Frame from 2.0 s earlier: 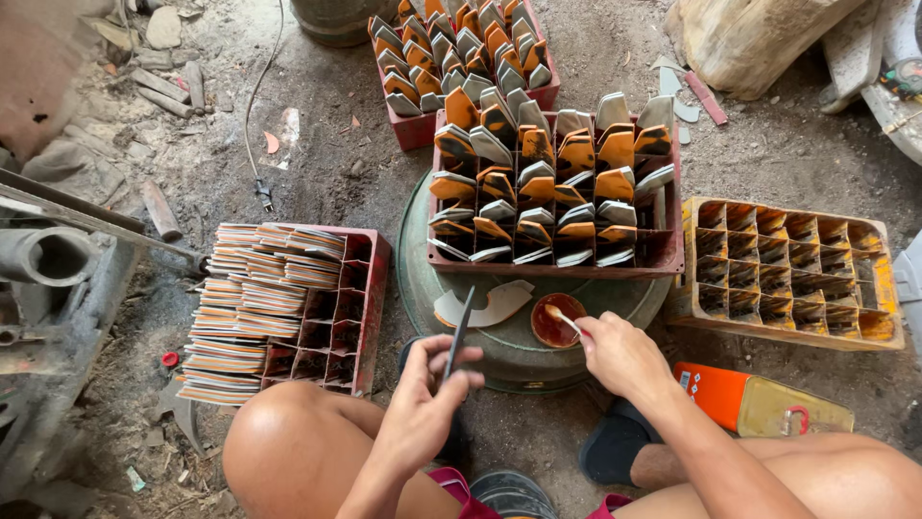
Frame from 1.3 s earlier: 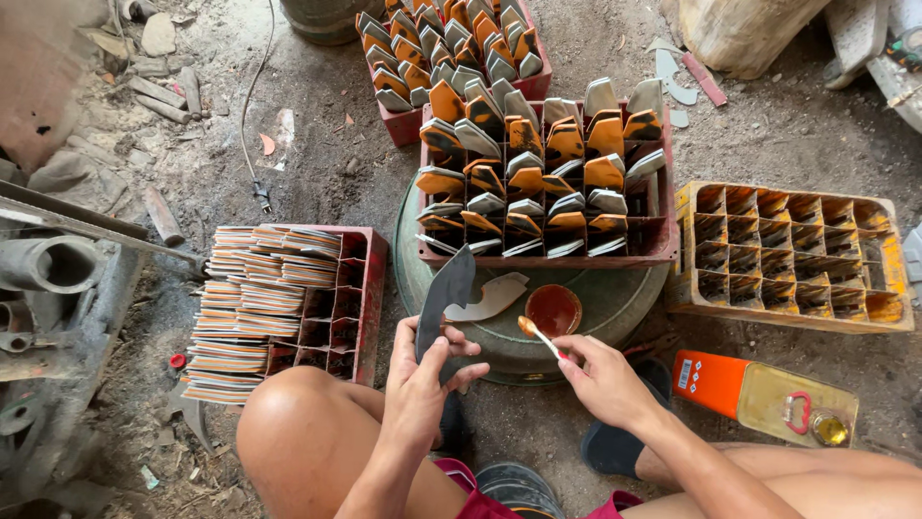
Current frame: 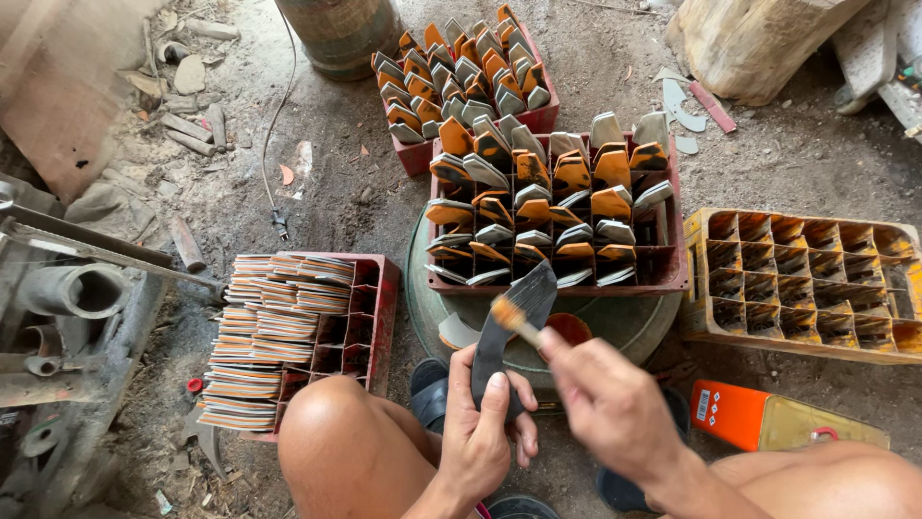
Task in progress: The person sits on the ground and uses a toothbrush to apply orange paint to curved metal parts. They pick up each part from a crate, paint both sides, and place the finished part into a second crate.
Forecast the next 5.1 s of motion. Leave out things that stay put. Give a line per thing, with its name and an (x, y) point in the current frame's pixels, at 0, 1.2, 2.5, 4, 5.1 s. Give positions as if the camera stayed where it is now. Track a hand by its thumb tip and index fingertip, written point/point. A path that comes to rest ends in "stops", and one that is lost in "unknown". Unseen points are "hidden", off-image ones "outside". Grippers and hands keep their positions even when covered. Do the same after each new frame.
toothbrush with orange-stained bristles: (536, 337) (578, 342) (524, 382) (634, 266) (613, 293)
black curved flat piece: (504, 324) (487, 318) (506, 332) (487, 307) (553, 306)
left hand: (497, 376)/(497, 350) (471, 371)/(477, 358) (427, 391)/(494, 377) (444, 356)/(485, 336) (509, 365)/(515, 318)
right hand: (558, 373)/(543, 332) (608, 362)/(584, 330) (563, 395)/(535, 364) (653, 305)/(653, 264) (639, 320)/(621, 288)

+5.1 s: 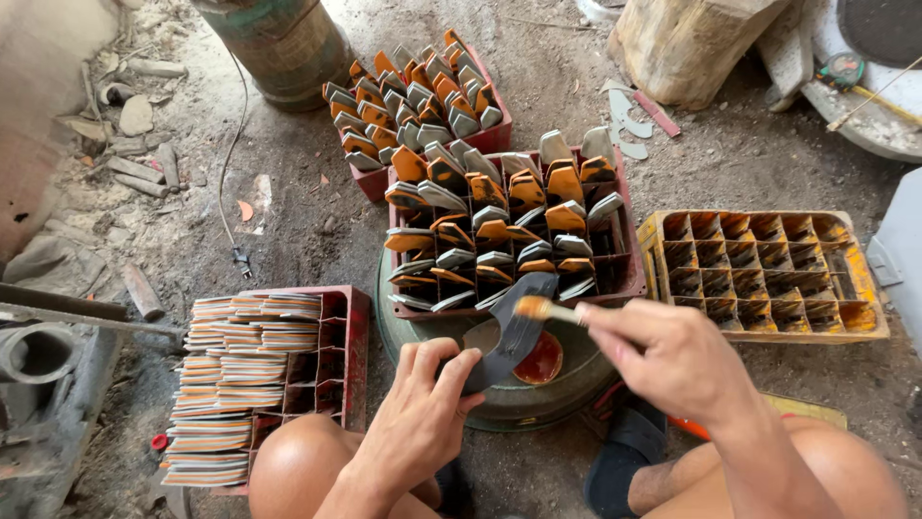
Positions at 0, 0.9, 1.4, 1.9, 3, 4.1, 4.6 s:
toothbrush with orange-stained bristles: (571, 316) (519, 346) (554, 323) (507, 381) (563, 324) (560, 310) (539, 352)
black curved flat piece: (514, 334) (506, 322) (498, 323) (488, 317) (493, 323) (505, 332) (506, 325)
left hand: (477, 398)/(477, 352) (472, 393)/(470, 345) (473, 394)/(446, 323) (479, 390)/(443, 326) (470, 394)/(455, 347) (468, 404)/(463, 358) (479, 406)/(457, 341)
right hand: (599, 340)/(578, 311) (550, 367)/(534, 334) (576, 358)/(554, 321) (539, 395)/(513, 366) (582, 351)/(565, 316) (575, 344)/(565, 309) (544, 384)/(540, 332)

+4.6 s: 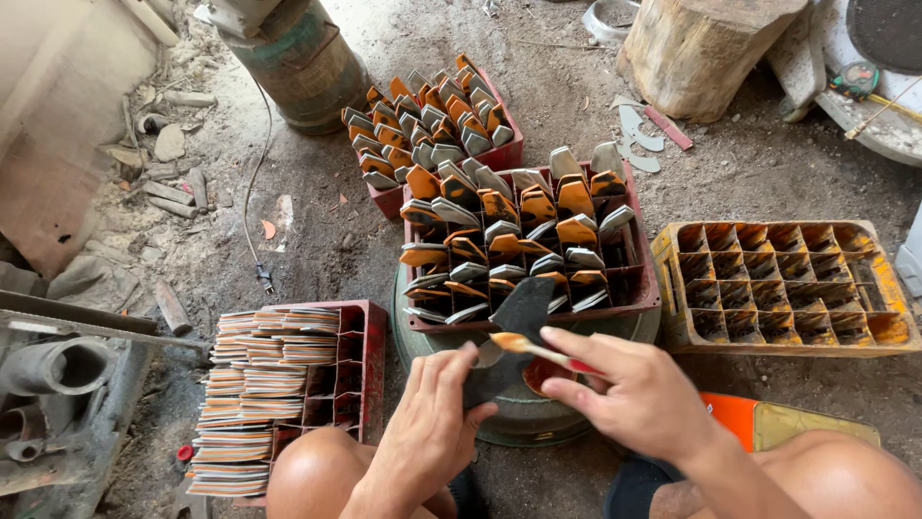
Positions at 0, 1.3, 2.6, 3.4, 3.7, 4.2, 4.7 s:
toothbrush with orange-stained bristles: (549, 356) (580, 381) (558, 397) (555, 362) (571, 324) (566, 327) (540, 342)
black curved flat piece: (516, 329) (432, 328) (437, 336) (513, 392) (500, 387) (498, 395) (488, 393)
left hand: (489, 409)/(468, 344) (458, 380)/(455, 343) (458, 375)/(453, 340) (499, 423)/(535, 391) (496, 440)/(526, 404) (488, 451)/(522, 410) (489, 446)/(515, 404)
right hand: (553, 387)/(550, 336) (596, 395)/(598, 380) (569, 411)/(566, 397) (577, 385)/(562, 361) (593, 355)/(586, 323) (586, 356)/(575, 322) (566, 374)/(552, 341)

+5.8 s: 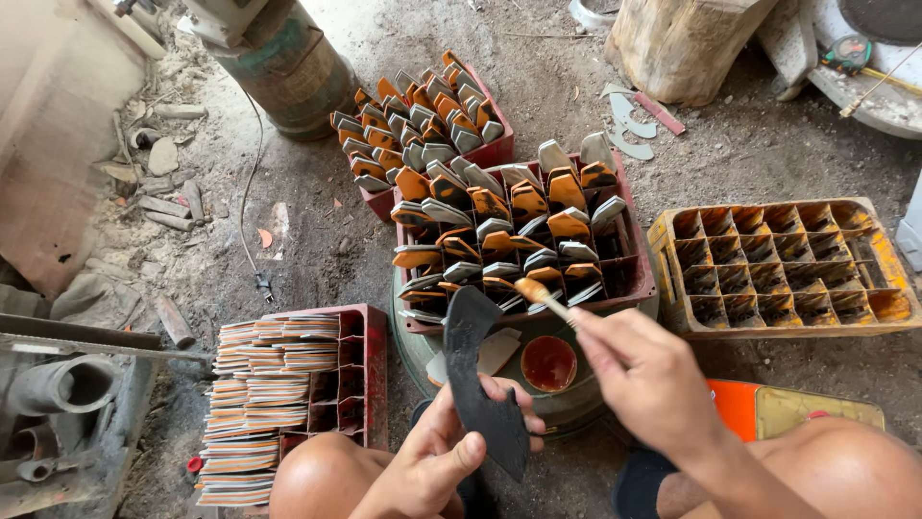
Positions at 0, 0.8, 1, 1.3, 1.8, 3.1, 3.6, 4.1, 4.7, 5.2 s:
toothbrush with orange-stained bristles: (563, 313) (589, 314) (565, 371) (575, 336) (583, 320) (558, 353) (551, 354) (656, 356) (896, 286) outside
black curved flat piece: (470, 386) (514, 367) (517, 379) (528, 379) (529, 382) (502, 369) (509, 379) (586, 424) (530, 289) (579, 228)
left hand: (481, 437)/(501, 391) (473, 408)/(484, 368) (479, 412)/(490, 373) (475, 416)/(494, 377) (463, 422)/(495, 382) (474, 409)/(478, 365) (471, 413)/(483, 372) (545, 488)/(560, 416) (551, 310)/(531, 266) (609, 214)/(574, 189)
right hand: (583, 342)/(574, 312) (614, 340)/(601, 314) (598, 387)/(576, 363) (607, 357)/(585, 335) (609, 340)/(594, 316) (591, 376)/(570, 349) (584, 373)/(564, 348) (621, 419)/(579, 354) (844, 293)/(791, 257) (910, 283)/(880, 245)

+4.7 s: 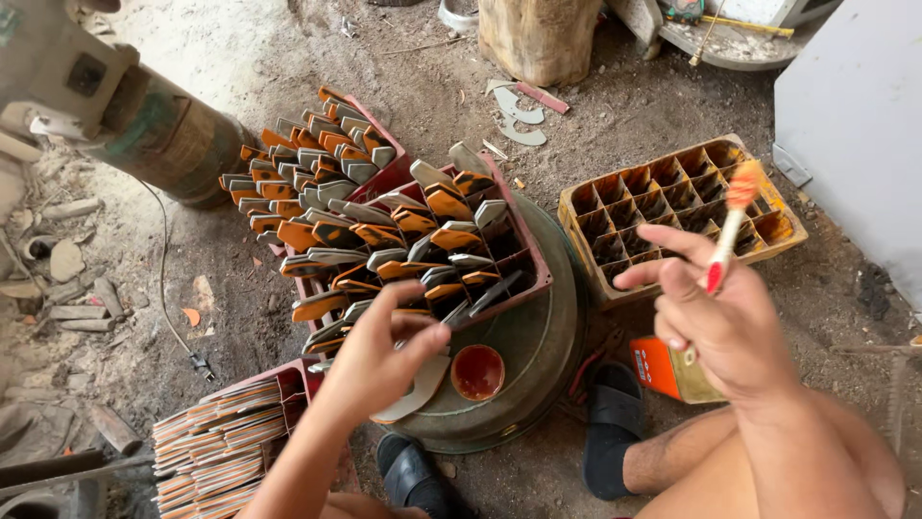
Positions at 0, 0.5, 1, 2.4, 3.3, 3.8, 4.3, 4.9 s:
toothbrush with orange-stained bristles: (725, 245) (809, 222) (765, 201) (717, 225) (688, 225) (689, 232) (686, 233) (693, 227)
black curved flat piece: (419, 317) (458, 245) (491, 183) (486, 193) stops
left hand: (441, 334)/(421, 293) (491, 221)/(458, 202) (471, 147)/(438, 141) (477, 181)/(445, 166) (471, 189)/(444, 173) (483, 187)/(455, 161) (491, 180)/(457, 166) (477, 166)/(461, 168)
right hand: (677, 265)/(643, 233) (718, 248)/(699, 212) (679, 240)/(663, 204) (640, 263)/(630, 225) (624, 269)/(616, 231) (626, 275)/(620, 241) (621, 278)/(615, 241) (622, 266)/(614, 231)

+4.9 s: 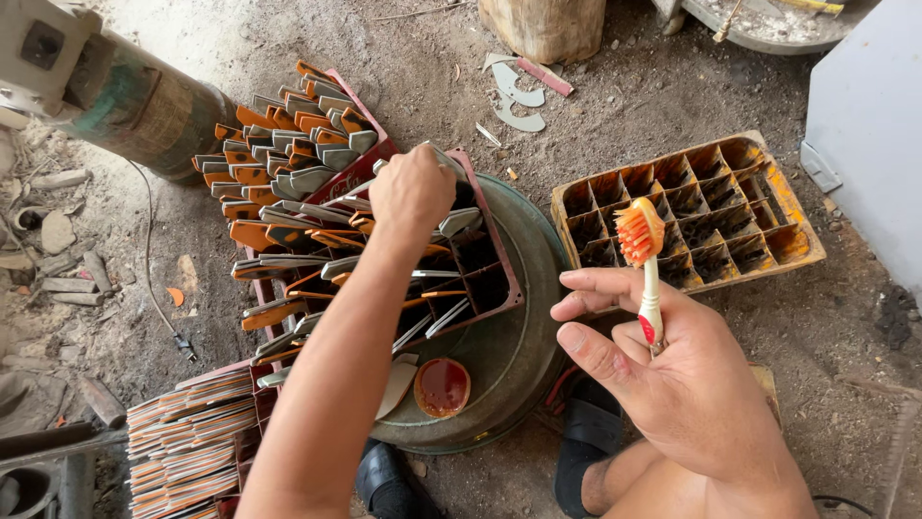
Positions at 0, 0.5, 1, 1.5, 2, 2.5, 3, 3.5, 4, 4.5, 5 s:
toothbrush with orange-stained bristles: (650, 288) (659, 288) (654, 289) (650, 288) (641, 294) (647, 278) (554, 317) (498, 349) (450, 375) (395, 425) (390, 385)
gray curved flat piece: (396, 386) (396, 386) (396, 386) (396, 386) (396, 386) (396, 386) (403, 382) (390, 409) (412, 428) outside (324, 437)
orange curved flat piece with black smudges: hidden hidden hidden hidden hidden hidden hidden (393, 413) (351, 495) (368, 514) (329, 452)
left hand: (443, 168)/(428, 170) (402, 179)/(386, 182) (399, 183)/(382, 180) (427, 178)/(423, 172) (461, 178)/(435, 175) (353, 279)/(342, 296) (393, 421)/(383, 394) (380, 456)/(377, 444) (338, 512)/(362, 479) outside/(381, 501) (326, 488)/(327, 474)
right hand: (561, 334)/(562, 281) (576, 335)/(576, 284) (569, 337)/(572, 285) (568, 338)/(571, 288) (565, 340)/(567, 290) (577, 327)/(584, 277) (531, 370)/(553, 324) (474, 402)/(488, 369) (417, 403)/(424, 400) (378, 455)/(380, 450) (380, 427)/(384, 408)

